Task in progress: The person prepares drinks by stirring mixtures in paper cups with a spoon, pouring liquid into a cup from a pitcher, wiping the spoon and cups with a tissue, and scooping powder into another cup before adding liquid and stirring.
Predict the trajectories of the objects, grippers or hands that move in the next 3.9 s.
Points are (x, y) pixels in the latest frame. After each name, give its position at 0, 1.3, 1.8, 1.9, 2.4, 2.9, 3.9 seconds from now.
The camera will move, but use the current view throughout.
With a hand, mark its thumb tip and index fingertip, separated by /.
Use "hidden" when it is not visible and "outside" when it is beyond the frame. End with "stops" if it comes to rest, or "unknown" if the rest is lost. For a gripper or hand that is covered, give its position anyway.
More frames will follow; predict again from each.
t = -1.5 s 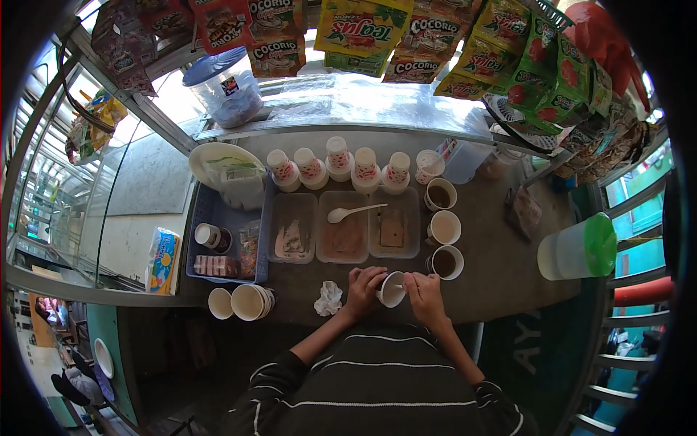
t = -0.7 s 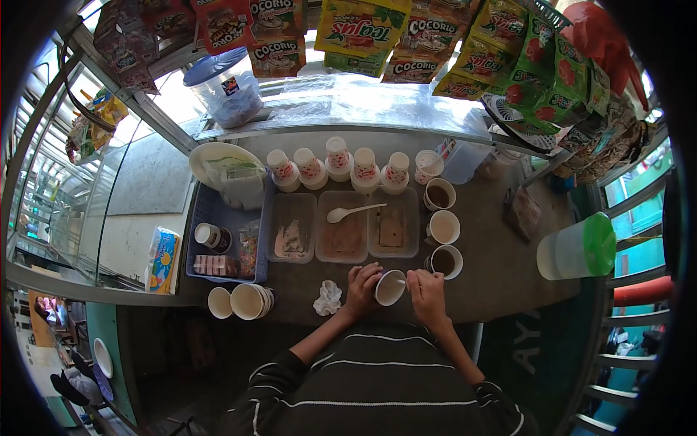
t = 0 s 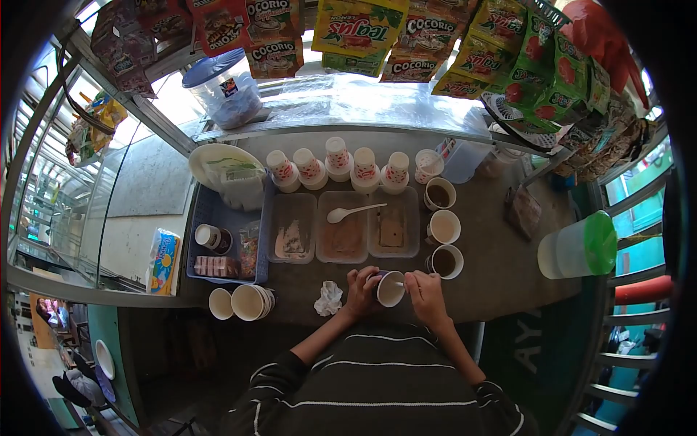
right hand: (408, 276)/(408, 291) (408, 274)/(409, 289) (406, 277)/(406, 291) (406, 279)/(405, 289) (406, 278)/(406, 289) (400, 282)/(403, 287) (393, 295)/(394, 292)

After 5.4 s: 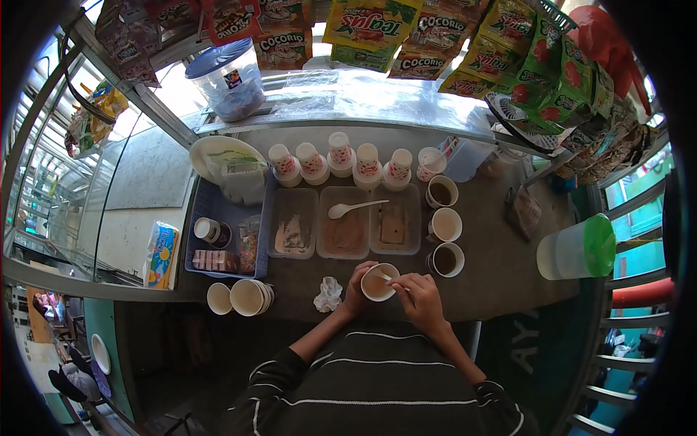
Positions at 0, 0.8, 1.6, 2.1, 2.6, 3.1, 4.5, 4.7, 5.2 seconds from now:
paper cup with light brown drink: (380, 282) (386, 285) (392, 285) (388, 281) (389, 281) (390, 282) (390, 290) (388, 291) (463, 313)
white plastic spoon: (387, 279) (390, 287) (406, 283) (399, 277) (399, 281) (399, 280) (401, 296) (406, 297) (488, 318)
left hand: (388, 287)/(370, 269) (387, 286)/(375, 272) (385, 284)/(385, 274) (384, 282)/(377, 266) (385, 283)/(379, 266) (386, 283)/(380, 266) (386, 287)/(380, 276) (398, 295)/(381, 277) (470, 322)/(464, 295)
right hand: (395, 289)/(394, 284) (394, 291)/(396, 289) (411, 278)/(407, 284) (408, 279)/(407, 279) (405, 281)/(407, 281) (406, 281)/(406, 281) (410, 295)/(408, 297) (419, 310)/(415, 309) (493, 325)/(492, 318)

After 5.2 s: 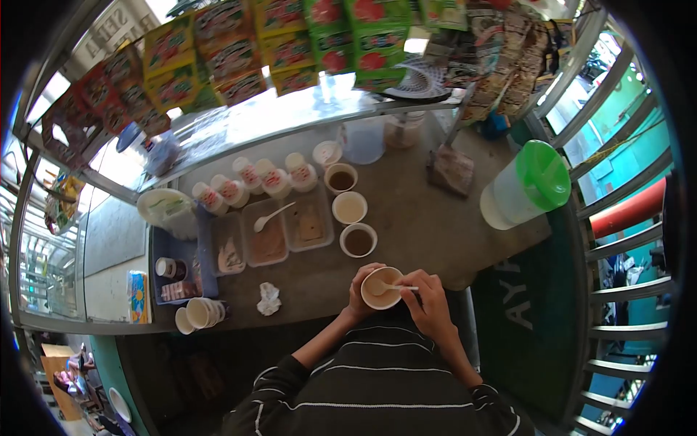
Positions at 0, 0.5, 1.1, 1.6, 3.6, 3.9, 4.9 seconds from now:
paper cup with light brown drink: (382, 288) (441, 236) (434, 234) (424, 232) (412, 232) stops
white plastic spoon: (394, 288) (453, 229) (442, 226) (431, 222) hidden hidden hidden
clear pitcher with green lid: (526, 186) (526, 186) (528, 183) (498, 195) hidden hidden (471, 208)
left hand: (398, 296)/(372, 270) (454, 251)/(431, 223) (447, 247)/(425, 220) (435, 242)/(413, 218) (419, 237)/(402, 221) stops
right hand: (401, 293)/(400, 287) (560, 226)/(555, 215) (567, 156)/(542, 143) (531, 166)/(511, 150) unknown

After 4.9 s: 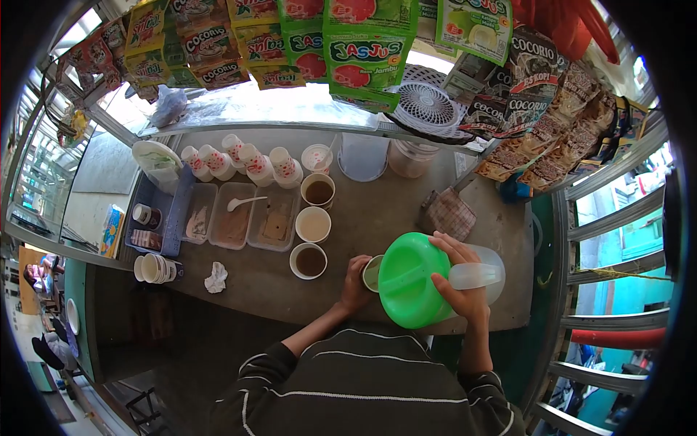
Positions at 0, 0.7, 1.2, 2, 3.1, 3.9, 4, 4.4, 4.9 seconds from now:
left hand: (383, 282)/(368, 259) (385, 284)/(371, 259) (389, 294)/(378, 263) stops
right hand: (432, 278)/(436, 241) (435, 275)/(438, 238) (451, 276)/(454, 238) (450, 278)/(452, 237) (458, 285)/(460, 243) unknown

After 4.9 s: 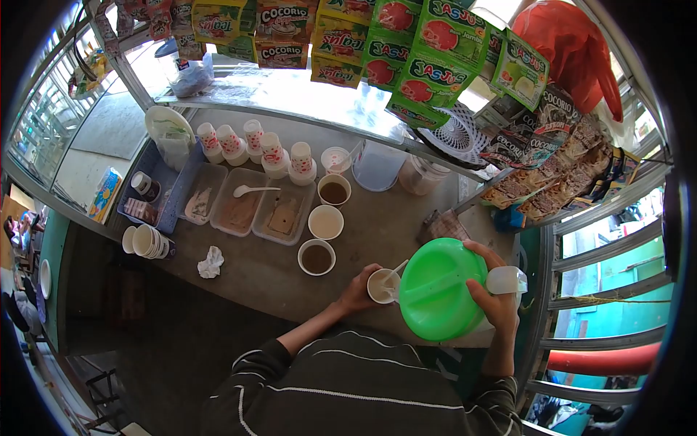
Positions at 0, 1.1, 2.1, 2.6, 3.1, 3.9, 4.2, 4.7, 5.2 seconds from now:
paper cup with light brown drink: (383, 286) (382, 285) (381, 285) (381, 285) (382, 284) (385, 246) (377, 230) (370, 206) (366, 206)
white plastic spoon: (393, 274) (392, 274) (392, 274) (391, 273) (392, 271) (389, 231) (376, 215) (365, 191) (366, 179)
clear pitcher with green lid: hidden (446, 290) (443, 292) (444, 290) (446, 290) (508, 296) stops

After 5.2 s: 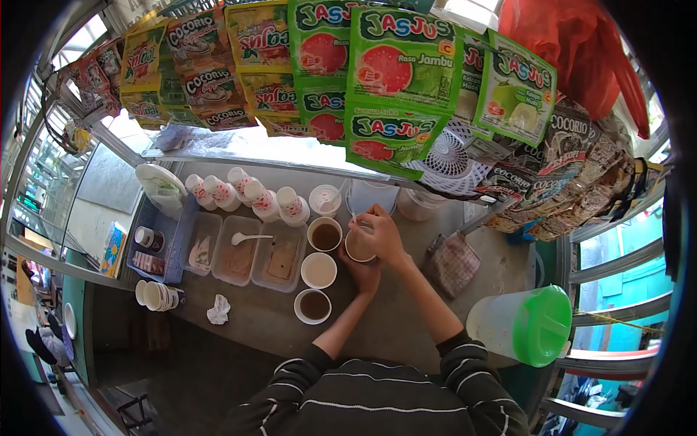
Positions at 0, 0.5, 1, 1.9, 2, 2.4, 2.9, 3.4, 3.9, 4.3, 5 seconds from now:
white plastic spoon: (355, 221) (369, 242) (368, 248) (368, 247) (368, 250) (365, 266) (392, 269) (237, 315) (223, 331) (223, 342) (226, 357)
crumpled white tissue: (219, 311) (219, 311) (219, 311) (219, 311) (219, 311) (220, 309) (236, 316) (229, 317) (212, 314) (208, 326) (218, 359)
left hand: (381, 250)/(342, 240) (374, 251)/(345, 240) (373, 249)/(346, 238) (361, 331)/(358, 315) (334, 341)/(331, 335) (226, 318)/(216, 307) (232, 317)/(236, 315) (222, 321)/(229, 310) (213, 317)/(217, 310) (209, 330)/(213, 321) (219, 362)/(218, 356)
right hand: (353, 227)/(357, 219) (372, 244)/(371, 241) (371, 246)/(372, 243) (377, 254)/(378, 251) (380, 258)/(381, 256) (377, 276)/(377, 273) (420, 295)/(412, 288) (267, 334)/(261, 328) (238, 337)/(234, 334) (242, 349)/(238, 346) (246, 347)/(245, 350)

